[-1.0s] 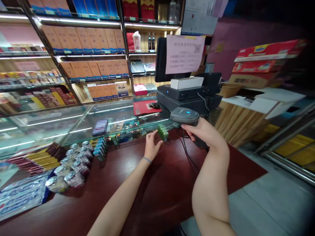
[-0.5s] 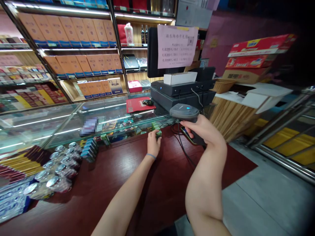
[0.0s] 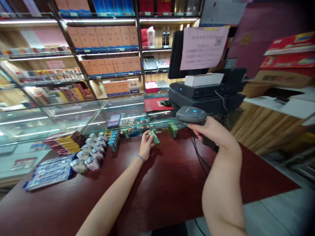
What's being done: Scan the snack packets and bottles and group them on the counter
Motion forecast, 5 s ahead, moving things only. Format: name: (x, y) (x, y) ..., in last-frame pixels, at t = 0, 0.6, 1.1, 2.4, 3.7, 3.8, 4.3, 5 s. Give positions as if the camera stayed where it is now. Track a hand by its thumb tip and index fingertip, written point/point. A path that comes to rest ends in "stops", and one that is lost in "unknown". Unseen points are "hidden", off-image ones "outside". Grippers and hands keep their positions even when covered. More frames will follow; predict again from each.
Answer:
gray handheld barcode scanner: (192, 117) (140, 145) (137, 151) (158, 131) (203, 118) (206, 118) (209, 116) (169, 120)
small green gum pack: (155, 137) (124, 145) (124, 146) (126, 135) stops
small green gum pack: hidden hidden hidden hidden (171, 130) (171, 130) (175, 132) (134, 142)
left hand: (153, 136)/(150, 131) (123, 142)/(123, 139) (122, 142)/(124, 139) (130, 137)/(124, 135) (170, 136)/(166, 127) (174, 136)/(171, 127) (176, 136)/(176, 130) (133, 140)/(131, 133)
right hand: (187, 126)/(195, 129) (145, 153)/(143, 145) (143, 158)/(140, 152) (159, 141)/(157, 133) (198, 127)/(205, 130) (201, 126)/(207, 129) (203, 125)/(209, 128) (166, 130)/(168, 126)

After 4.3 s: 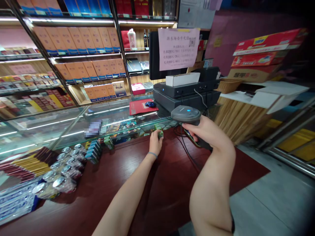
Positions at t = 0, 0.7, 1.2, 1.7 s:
gray handheld barcode scanner: (187, 116) (147, 124) (113, 161) (116, 160)
small green gum pack: (160, 134) (115, 151) (105, 156) (104, 156)
left hand: (162, 138)/(161, 132) (114, 149)/(113, 141) (103, 153)/(106, 149) (103, 153)/(105, 149)
right hand: (182, 126)/(188, 127) (144, 136)/(147, 130) (121, 167)/(119, 156) (121, 168)/(120, 158)

